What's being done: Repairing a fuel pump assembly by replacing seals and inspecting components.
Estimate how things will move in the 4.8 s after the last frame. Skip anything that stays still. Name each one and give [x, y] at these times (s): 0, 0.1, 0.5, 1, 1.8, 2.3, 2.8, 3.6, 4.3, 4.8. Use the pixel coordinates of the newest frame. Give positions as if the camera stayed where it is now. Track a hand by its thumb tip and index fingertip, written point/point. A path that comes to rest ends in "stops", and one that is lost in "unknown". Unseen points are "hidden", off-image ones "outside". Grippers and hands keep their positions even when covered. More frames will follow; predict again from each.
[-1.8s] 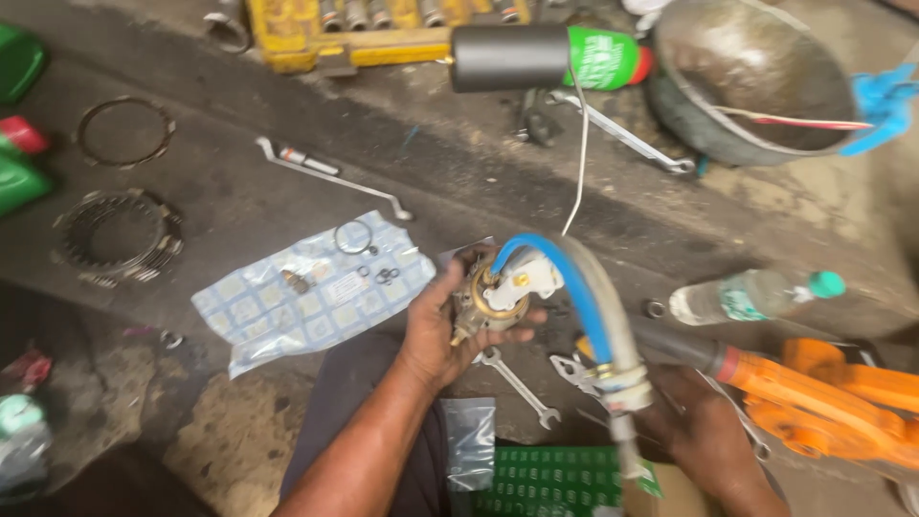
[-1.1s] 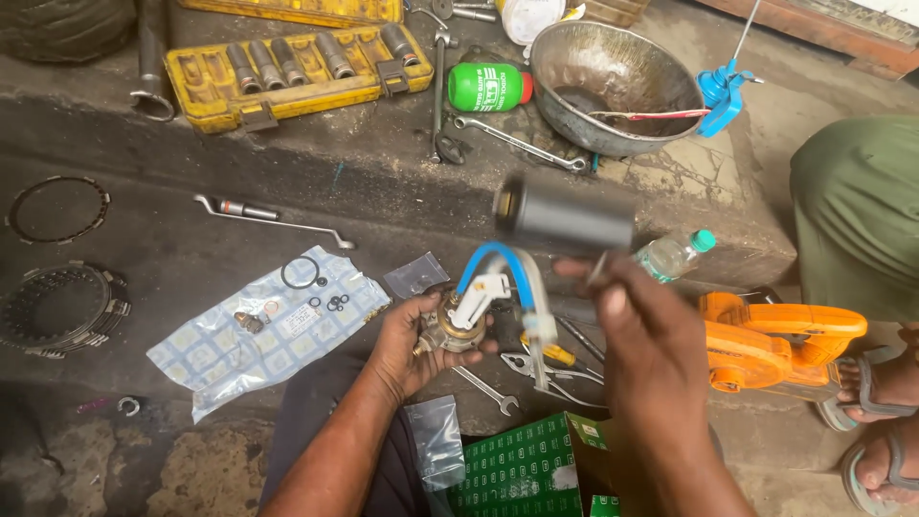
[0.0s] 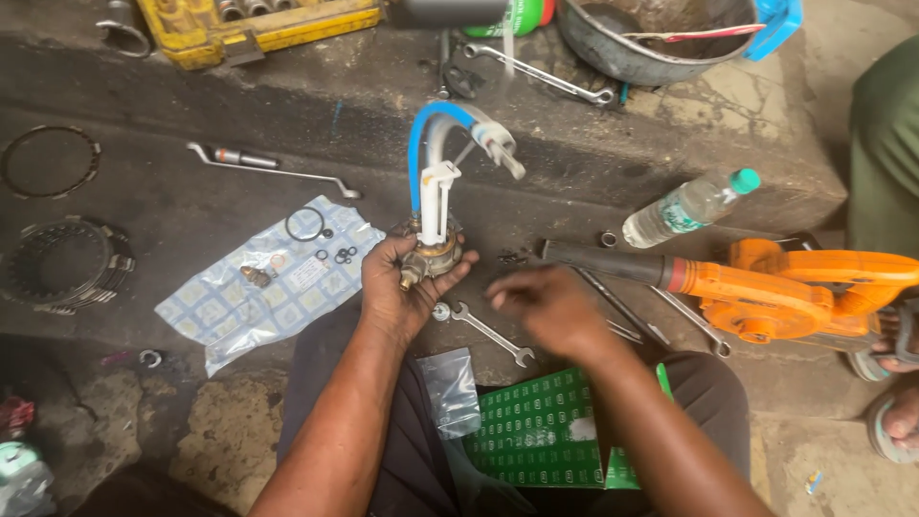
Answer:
fuel pump assembly with blue hose and black float: [435, 208] [427, 201] [401, 182] [448, 215] [591, 303] [589, 309] [541, 281] [505, 308] stops
small round gauge dial with black wire: [441, 310] [441, 310] [451, 322] [544, 286] [645, 304] [670, 322] [661, 339] [587, 411] [568, 364] [546, 364]
left hand: [410, 236]/[447, 226] [405, 232]/[441, 221] [392, 220]/[431, 219] [430, 260]/[481, 260] outside/[597, 369] [614, 484]/[623, 390] [578, 394]/[571, 300] [493, 343]/[536, 313] [539, 420]/[536, 314] [545, 410]/[523, 313]
right hand: [499, 301]/[493, 293] [464, 325]/[462, 316] [462, 335]/[455, 317] [540, 295]/[540, 273] [639, 317]/[619, 301] [653, 334]/[644, 312] [696, 313]/[671, 297] [595, 424]/[592, 393] [586, 379]/[589, 351] [559, 381]/[570, 321]

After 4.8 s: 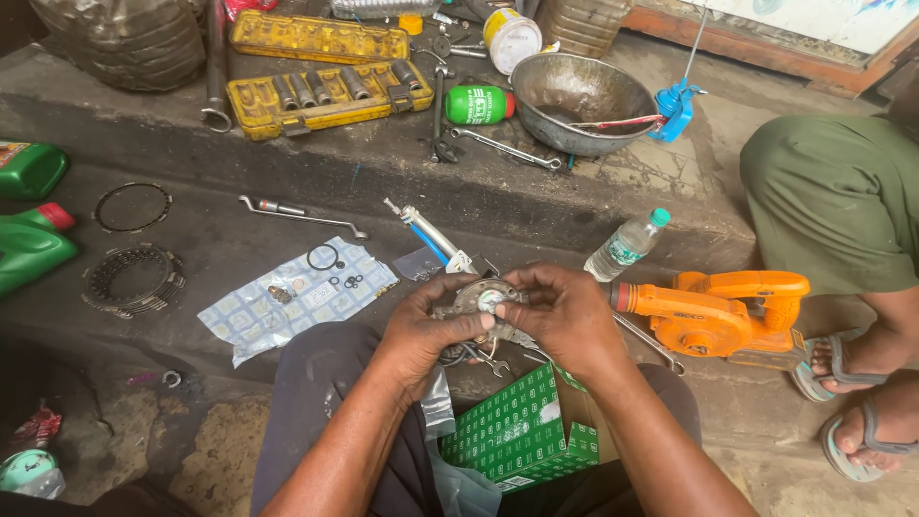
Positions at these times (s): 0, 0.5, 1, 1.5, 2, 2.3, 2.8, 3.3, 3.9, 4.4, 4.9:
fuel pump assembly with blue hose and black float: [461, 267] [472, 273] [482, 288] [465, 268] [475, 276] [448, 267] [454, 279] [432, 273] stops
small round gauge dial with black wire: [491, 302] [497, 313] [505, 330] [479, 302] [493, 315] [475, 296] [504, 319] [489, 308] stops
left hand: [488, 321]/[479, 281] [497, 337]/[488, 294] [501, 348]/[497, 305] [479, 323]/[475, 286] [488, 335]/[486, 297] [479, 318]/[470, 282] [507, 339]/[480, 296] [496, 327]/[464, 287] stops
right hand: [499, 312]/[506, 278] [536, 257]/[517, 264] [493, 205]/[469, 223] [492, 235]/[502, 273] [468, 198]/[459, 228] [470, 227]/[469, 258] [444, 191]/[430, 236] [439, 217]/[439, 252] [430, 201]/[414, 238] [422, 210]/[412, 235] [431, 209]/[430, 242]

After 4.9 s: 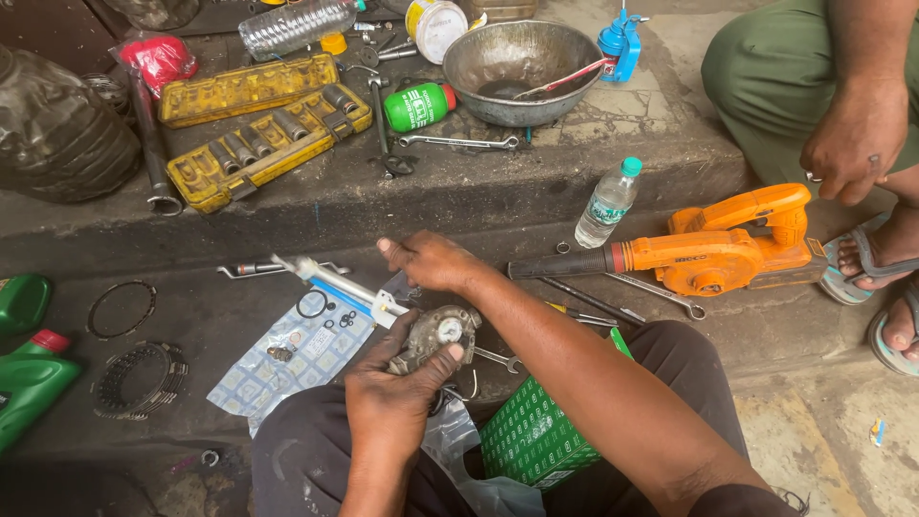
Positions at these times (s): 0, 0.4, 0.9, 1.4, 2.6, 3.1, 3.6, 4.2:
fuel pump assembly with blue hose and black float: [386, 307] [385, 307] [382, 309] [376, 310] [338, 334] [353, 318] [353, 329] [359, 317]
small round gauge dial with black wire: [449, 330] [454, 332] [457, 336] [449, 325] [494, 335] [489, 312] hidden hidden
left hand: [457, 351]/[421, 313] [461, 352]/[420, 315] [459, 355]/[418, 317] [434, 344]/[414, 312] [426, 356]/[396, 320] [440, 355]/[407, 317] stops
right hand: [375, 241]/[392, 270] [364, 231]/[354, 244] [415, 246]/[415, 262] [445, 347]/[447, 310] [497, 349]/[493, 322] [489, 318]/[488, 290] [256, 93]/[278, 3] [445, 305]/[441, 276]

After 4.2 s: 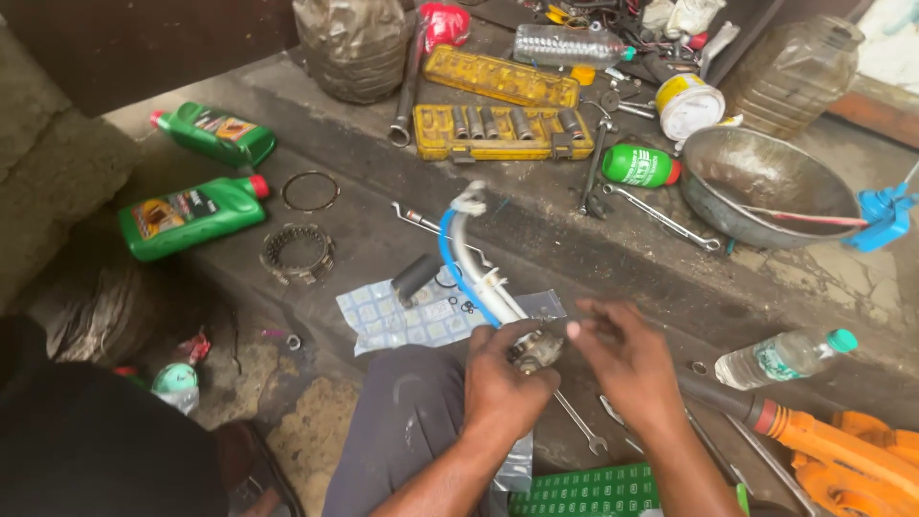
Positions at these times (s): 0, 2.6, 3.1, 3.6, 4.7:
fuel pump assembly with blue hose and black float: [495, 297] hidden [655, 442] [621, 516] [654, 356]
left hand: [545, 372]/[537, 327] [298, 89]/[296, 91] unknown

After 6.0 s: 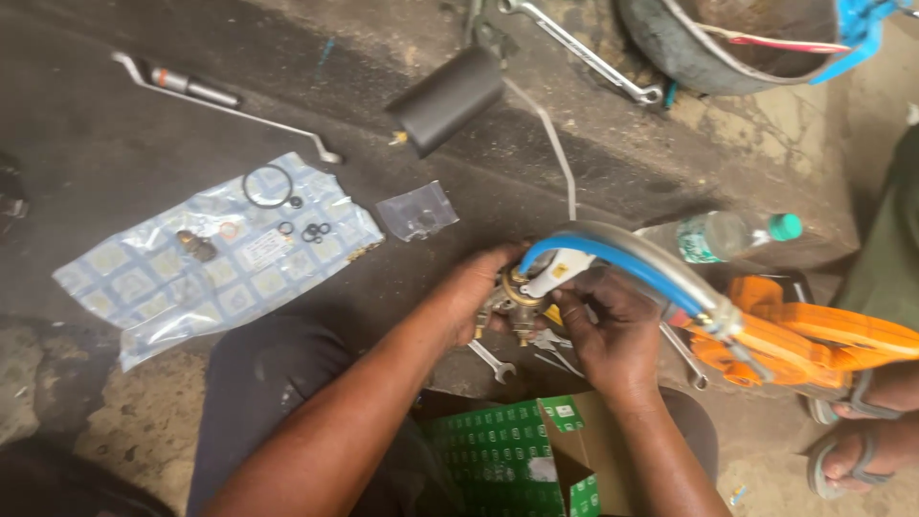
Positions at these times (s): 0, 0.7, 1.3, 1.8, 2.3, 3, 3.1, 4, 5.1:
fuel pump assembly with blue hose and black float: [557, 269] [551, 271] [548, 274] [542, 279] [537, 284] [535, 278] [539, 277] [543, 277] [603, 265]
left hand: [520, 242]/[546, 271] [513, 250]/[538, 277] [509, 250]/[532, 277] [510, 249]/[531, 281] [502, 248]/[526, 281] [504, 245]/[528, 279] [504, 246]/[529, 279] [504, 247]/[526, 276] [439, 240]/[457, 254]
right hand: [559, 295]/[562, 289] [543, 297]/[546, 287] [542, 299]/[541, 285] [540, 300]/[536, 287] [539, 308]/[537, 294] [539, 299]/[536, 286] [537, 298]/[535, 285] [538, 297]/[536, 282] [255, 269]/[227, 268]

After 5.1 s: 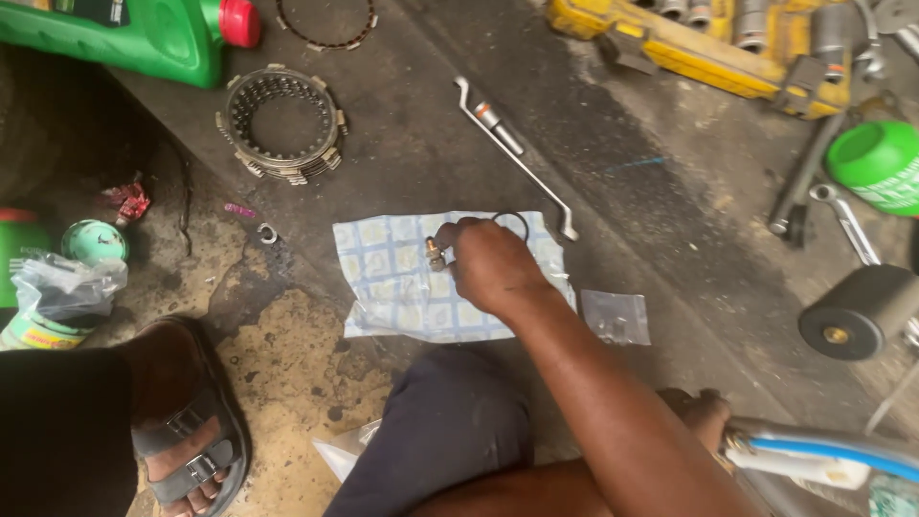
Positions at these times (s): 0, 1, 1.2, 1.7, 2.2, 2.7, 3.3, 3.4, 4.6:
fuel pump assembly with blue hose and black float: [797, 457] [802, 457] [794, 456] [786, 405] [758, 371] [753, 359] [770, 359] [771, 361] [719, 357]
left hand: [616, 325]/[620, 346] [668, 345]/[665, 374] [675, 350]/[668, 380] [710, 361]/[717, 380] [681, 340]/[677, 341] [672, 338]/[666, 333] [672, 337]/[666, 333] [671, 337]/[666, 333] [657, 323]/[686, 338]
right hand: [467, 264]/[443, 250] [464, 282]/[458, 268] [460, 278]/[462, 270] [612, 501]/[623, 488] [717, 397]/[724, 394] [705, 383]/[711, 379] [700, 384]/[704, 390] [700, 384]/[704, 389] outside

